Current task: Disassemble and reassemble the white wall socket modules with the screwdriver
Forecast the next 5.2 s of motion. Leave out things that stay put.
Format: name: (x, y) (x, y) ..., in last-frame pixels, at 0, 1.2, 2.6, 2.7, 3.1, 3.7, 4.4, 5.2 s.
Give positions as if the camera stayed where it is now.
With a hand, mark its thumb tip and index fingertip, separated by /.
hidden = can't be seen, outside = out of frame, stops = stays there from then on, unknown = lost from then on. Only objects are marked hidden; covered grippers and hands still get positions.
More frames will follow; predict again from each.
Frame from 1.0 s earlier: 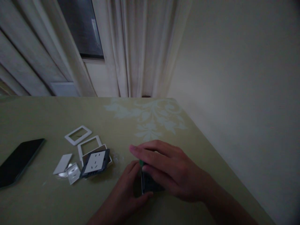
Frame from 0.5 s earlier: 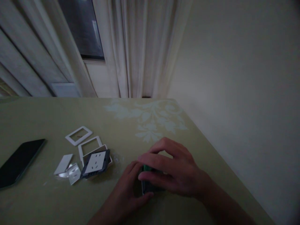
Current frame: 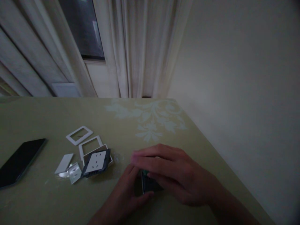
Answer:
green-handled screwdriver: (146, 173) hidden (153, 175) (156, 174) (166, 171) (151, 168) (181, 153) (190, 153)
right hand: (148, 177)/(134, 162) (152, 188)/(133, 176) (156, 176)/(133, 158) (150, 178)/(140, 167) (159, 172)/(149, 148) (143, 177)/(139, 160) (191, 141)/(188, 138) (203, 140)/(198, 137)

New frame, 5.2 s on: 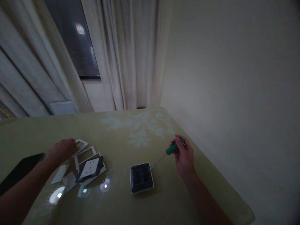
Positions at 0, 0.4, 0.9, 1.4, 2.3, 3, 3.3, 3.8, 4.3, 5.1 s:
green-handled screwdriver: (170, 151) (171, 149) (173, 150) (173, 150) (173, 151) (172, 152) (169, 155) (147, 146) (143, 142) (140, 143)
dark switch module in white box: (142, 178) (142, 178) (143, 182) (145, 183) (147, 185) (145, 179) (140, 183) (135, 176) stops
right hand: (176, 138)/(176, 137) (178, 137)/(179, 137) (178, 136)/(179, 137) (178, 137)/(179, 137) (178, 137)/(179, 138) (176, 137)/(177, 137) (173, 139)/(174, 138) (143, 137)/(144, 132) (137, 137)/(136, 136) (134, 142)/(132, 137)

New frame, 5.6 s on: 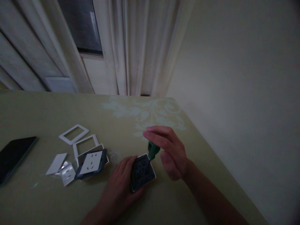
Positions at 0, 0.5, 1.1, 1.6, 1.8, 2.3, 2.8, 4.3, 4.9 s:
green-handled screwdriver: (152, 150) (160, 157) (152, 149) (156, 165) (153, 154) (147, 154) (162, 162) (154, 155) (157, 164)
left hand: (139, 182)/(139, 158) (138, 181)/(139, 159) (138, 182)/(138, 158) (141, 181)/(140, 160) (139, 181)/(139, 159) (138, 180)/(139, 159) (138, 181)/(139, 159) (142, 176)/(138, 156) (143, 188)/(148, 167)
right hand: (157, 155)/(144, 136) (146, 159)/(147, 145) (156, 149)/(142, 132) (147, 164)/(140, 148) (150, 156)/(145, 145) (148, 158)/(137, 139) (151, 158)/(148, 148) (152, 152)/(143, 139) (154, 167)/(140, 147)

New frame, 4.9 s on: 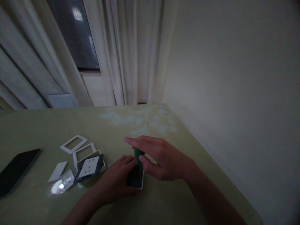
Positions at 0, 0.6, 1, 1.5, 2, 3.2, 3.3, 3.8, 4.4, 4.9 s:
green-handled screwdriver: (139, 156) (139, 148) (137, 156) (140, 146) (140, 149) (138, 143) (138, 143) (137, 148) (148, 154) (166, 147)
dark switch module in white box: (135, 176) (136, 173) (136, 175) (137, 172) (137, 172) (136, 172) (136, 172) (138, 170) (137, 170) (134, 174)
left hand: (137, 188)/(141, 168) (138, 179)/(137, 159) (138, 179)/(135, 159) (136, 180)/(134, 158) (137, 180)/(134, 158) (135, 182)/(134, 157) (135, 181)/(134, 157) (138, 181)/(135, 156) (139, 180)/(135, 156) (67, 154)/(68, 149)
right hand: (137, 158)/(125, 144) (136, 154)/(130, 137) (128, 160)/(132, 150) (134, 157)/(132, 143) (134, 158)/(130, 146) (137, 149)/(132, 135) (135, 151)/(132, 136) (132, 157)/(128, 143) (143, 159)/(151, 145) (172, 149)/(176, 148)

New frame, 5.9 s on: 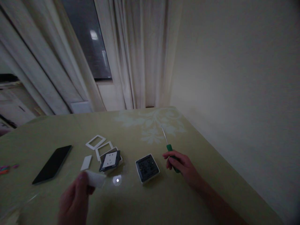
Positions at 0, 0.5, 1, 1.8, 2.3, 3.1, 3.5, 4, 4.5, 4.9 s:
green-handled screwdriver: (170, 149) (157, 147) (151, 163) (148, 163) (148, 163) (147, 166) stops
white rocker switch cover: (95, 179) (141, 164) (143, 168) (143, 169) (143, 170) (143, 172) stops
left hand: (83, 172)/(91, 184) (144, 164)/(141, 160) (141, 165)/(143, 164) (141, 167)/(143, 163) (141, 163)/(143, 164) (140, 163)/(141, 164) (139, 163)/(141, 163) (139, 165)/(141, 165) stops
right hand: (168, 158)/(164, 158) (148, 165)/(147, 156) (144, 183)/(142, 171) (145, 176)/(143, 171) (145, 180)/(142, 170) (146, 181)/(143, 173) (146, 178)/(143, 173) (147, 182)/(143, 176) stops

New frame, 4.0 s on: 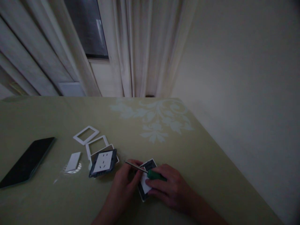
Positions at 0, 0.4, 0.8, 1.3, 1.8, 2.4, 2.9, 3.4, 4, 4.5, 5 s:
green-handled screwdriver: (151, 174) (151, 174) (151, 174) (151, 173) (150, 175) (150, 175) (149, 176) (150, 174) (149, 175) (149, 175) (165, 160)
left hand: (141, 168)/(143, 168) (141, 169)/(143, 169) (141, 169)/(143, 168) (141, 170)/(143, 167) (140, 169)/(143, 166) (140, 171)/(143, 167) (141, 169)/(144, 167) (140, 168)/(143, 167) (143, 168)/(144, 166) (143, 170)/(145, 166) (80, 154)/(73, 157)
right hand: (151, 193)/(146, 183) (150, 193)/(146, 183) (150, 192)/(146, 183) (149, 195)/(146, 183) (149, 191)/(145, 183) (148, 194)/(145, 183) (148, 194)/(145, 183) (149, 196)/(145, 183) (148, 194)/(143, 186) (147, 193)/(144, 188) (162, 169)/(155, 169)

